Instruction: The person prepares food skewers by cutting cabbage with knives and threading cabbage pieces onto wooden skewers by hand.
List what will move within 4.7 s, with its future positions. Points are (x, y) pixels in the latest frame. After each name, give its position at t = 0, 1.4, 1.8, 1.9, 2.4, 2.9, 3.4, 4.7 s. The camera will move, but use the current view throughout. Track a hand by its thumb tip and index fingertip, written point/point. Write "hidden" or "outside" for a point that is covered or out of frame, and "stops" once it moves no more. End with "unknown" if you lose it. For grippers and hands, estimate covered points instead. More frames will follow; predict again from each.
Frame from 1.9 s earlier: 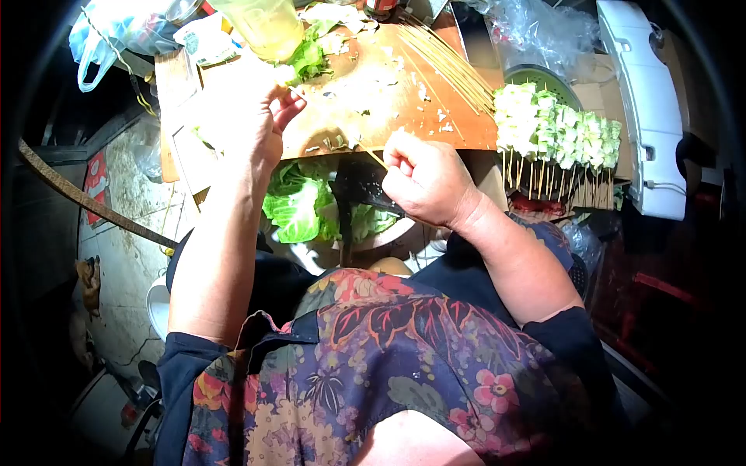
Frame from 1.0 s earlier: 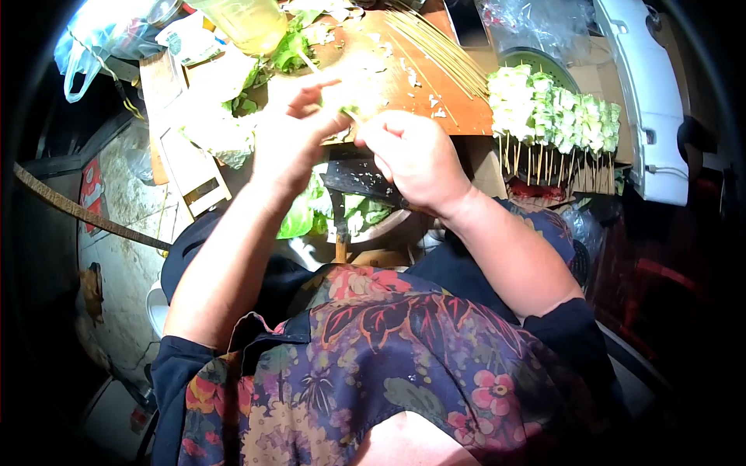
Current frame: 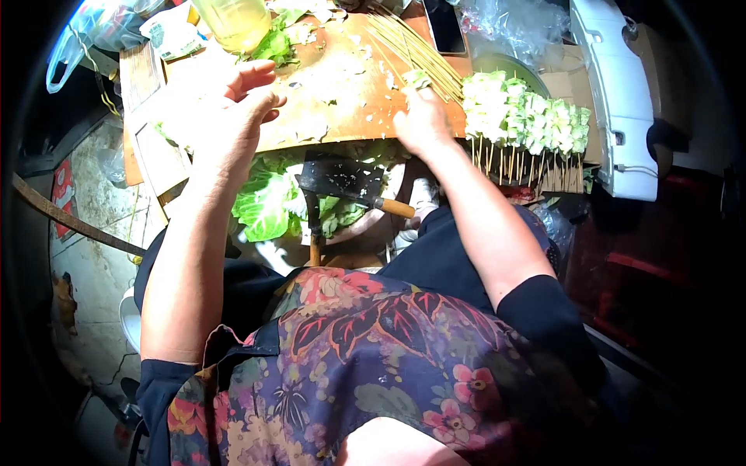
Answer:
green cabbage wedge: hidden (207, 141) (253, 124) (290, 110) (288, 101) (286, 103) (290, 105) (292, 109)
left hand: (271, 92)/(273, 65) (193, 137)/(188, 115) (261, 130)/(264, 106) (304, 115)/(314, 93) (267, 105)/(253, 74) (282, 113)/(274, 107) (290, 118)/(279, 97) (290, 110)/(283, 93)
right hand: (402, 115)/(409, 89) (368, 196)/(351, 184) (368, 189)/(354, 175) (362, 179)/(351, 164) (336, 130)/(326, 126) (311, 103)/(307, 84) (302, 111)/(303, 91) (309, 113)/(311, 95)

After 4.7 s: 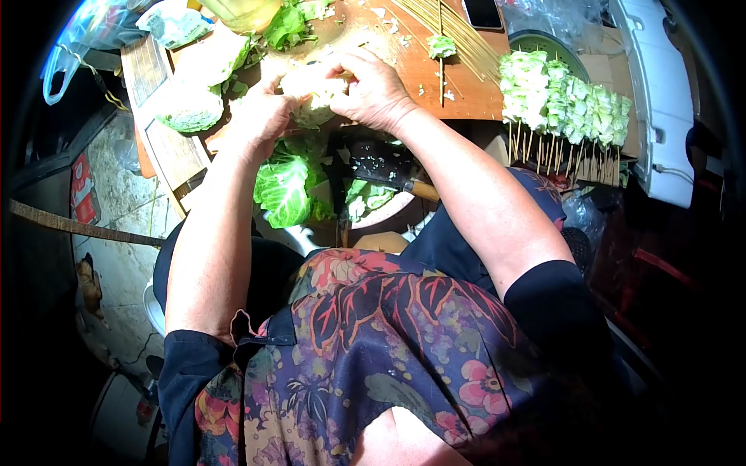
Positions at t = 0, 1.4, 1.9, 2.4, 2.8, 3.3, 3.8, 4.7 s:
green cabbage wedge: (309, 94) (309, 93) (308, 94) (308, 93) (309, 91) (287, 90) (255, 98) (252, 104)
pale cabbage heart chunk: hidden hidden hidden hidden (337, 78) (351, 60) (343, 70) (342, 75)
left hand: (308, 93)/(300, 75) (307, 98)/(296, 76) (307, 96)/(298, 75) (314, 95)/(301, 72) (315, 93)/(296, 72) (272, 93)/(256, 84) (247, 100)/(227, 80) (318, 108)/(314, 95)
right hand: (330, 96)/(331, 77) (340, 102)/(332, 75) (343, 108)/(326, 79) (344, 111)/(333, 81) (338, 120)/(334, 88) (357, 97)/(365, 75) (355, 86)/(339, 70) (356, 146)/(360, 145)

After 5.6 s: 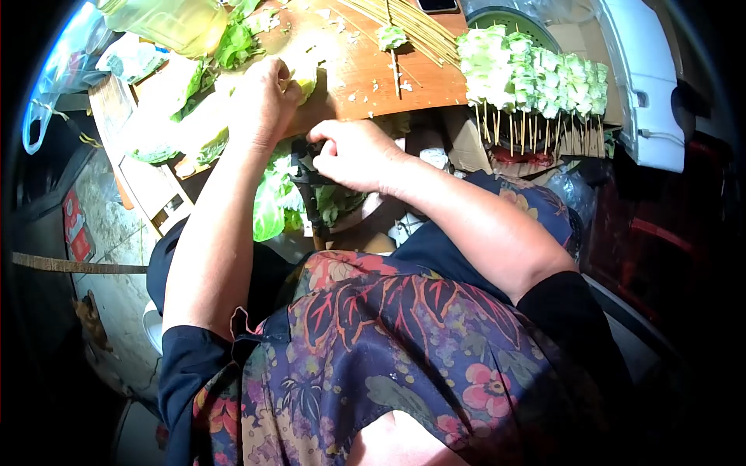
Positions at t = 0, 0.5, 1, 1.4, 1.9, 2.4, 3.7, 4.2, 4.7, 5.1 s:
cleaver with wooden handle: (321, 167) (321, 167) (321, 167) (346, 166) (365, 178) (339, 89) (349, 66) (355, 92) (362, 87) (351, 86)
pale cabbage heart chunk: (297, 75) (298, 73) (300, 76) (293, 89) (296, 91) (302, 88) (300, 77) (307, 84) (309, 86) (313, 84)
left hand: (291, 83)/(280, 78) (288, 77)/(284, 65) (295, 85)/(283, 80) (297, 99)/(289, 109) (302, 99)/(293, 102) (308, 92)/(299, 91) (290, 87)/(287, 79) (309, 84)/(291, 90) (309, 82)/(297, 89) (308, 81)/(296, 63)
right hand: (323, 160)/(317, 139) (339, 180)/(329, 165) (378, 191)/(372, 178) (396, 189)/(389, 179) (426, 202)/(426, 188) (371, 164)/(382, 153) (361, 132)/(373, 133) (385, 161)/(394, 155) (393, 157)/(398, 152) (373, 153)/(379, 148)

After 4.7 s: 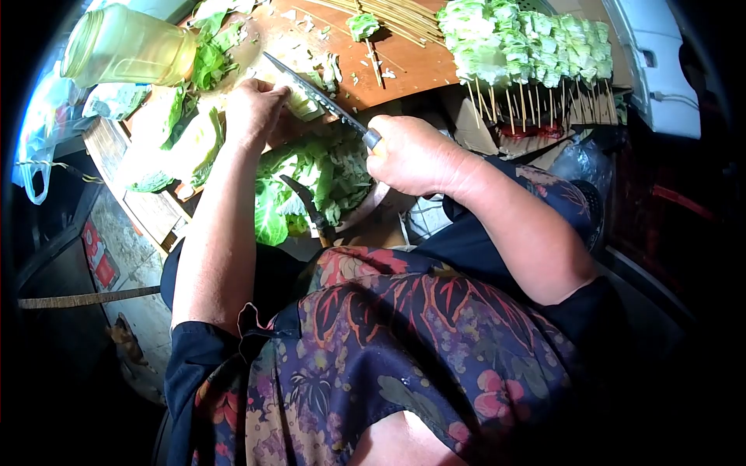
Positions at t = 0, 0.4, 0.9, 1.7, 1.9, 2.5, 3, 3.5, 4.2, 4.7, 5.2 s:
cleaver with wooden handle: (315, 94) (312, 91) (300, 81) (296, 98) (291, 96) (283, 114) (283, 114) (281, 121) (268, 115) (304, 175) (328, 168)
pale cabbage heart chunk: (287, 92) (288, 90) (271, 95) (268, 98) (266, 99) (252, 105) (250, 105) (244, 107) (227, 113) hidden hidden
left hand: (285, 88)/(275, 97) (282, 88)/(267, 72) (272, 109)/(269, 113) (281, 100)/(275, 106) (279, 104)/(272, 106) (270, 110)/(268, 114) (271, 113)/(267, 115) (267, 123)/(261, 122) (251, 126)/(253, 126) (160, 110)/(175, 105) (190, 104)/(199, 104)
right hand: (375, 156)/(381, 148) (359, 151)/(365, 145) (352, 155)/(364, 147) (361, 151)/(367, 149) (350, 154)/(358, 152) (347, 173)/(352, 162) (344, 167)/(352, 165) (338, 170)/(339, 161) (337, 175)/(343, 164) (380, 198)/(377, 184) (390, 185)/(388, 177)

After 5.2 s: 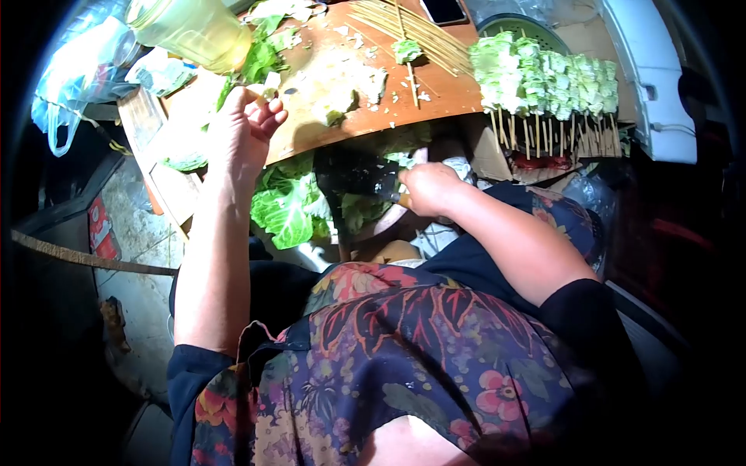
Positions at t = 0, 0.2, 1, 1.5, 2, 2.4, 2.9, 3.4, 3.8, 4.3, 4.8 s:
wooden skewer with cabbage pieces: (407, 51) (408, 50) (325, 110) (316, 117) (319, 124) (327, 95) (342, 80) (339, 84) (325, 119) (321, 123) (338, 109)
left hand: (248, 87)/(255, 91) (274, 91)/(278, 91) (239, 78)/(237, 76) (231, 78)/(224, 73) (246, 78)/(238, 65) (282, 103)/(292, 68) (317, 106)/(303, 100) (332, 119)/(322, 111) (257, 80)/(249, 82) (249, 79)/(240, 72) (289, 102)/(290, 71)
right hand: (416, 197)/(413, 190) (405, 117)/(410, 116) (364, 143)/(362, 137) (355, 149)/(352, 143) (343, 154)/(346, 151) (347, 124)/(351, 124) (359, 103)/(358, 100) (361, 112)/(361, 111) (359, 145)/(362, 141) (352, 148)/(357, 145) (361, 137)/(367, 136)

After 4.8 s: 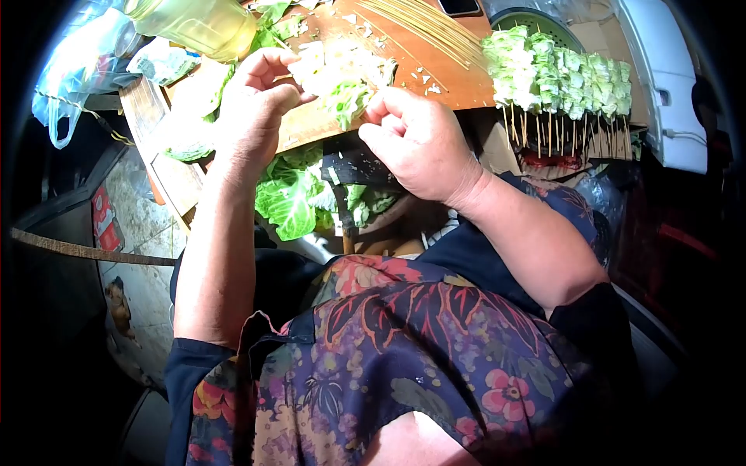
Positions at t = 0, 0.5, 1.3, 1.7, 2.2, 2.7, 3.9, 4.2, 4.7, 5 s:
wooden skewer with cabbage pieces: (345, 100) (359, 77) (377, 63) (359, 87) (341, 96) (338, 100) (337, 103) (346, 101) (343, 93) (312, 107)
left hand: (294, 92)/(295, 60) (284, 66)/(286, 45) (357, 98)/(341, 85) (277, 47)/(277, 44) (254, 55)/(253, 43) (255, 53)/(251, 42) (257, 51)/(245, 44) (248, 59)/(251, 45) (254, 50)/(262, 41) (237, 58)/(281, 52)
right hand: (369, 130)/(375, 130) (379, 110)/(380, 112) (396, 93)/(395, 92) (394, 123)/(397, 121) (376, 135)/(381, 131) (374, 136)/(376, 133) (372, 140)/(374, 137) (378, 138)/(381, 137) (373, 127)/(378, 125) (355, 145)/(361, 141)

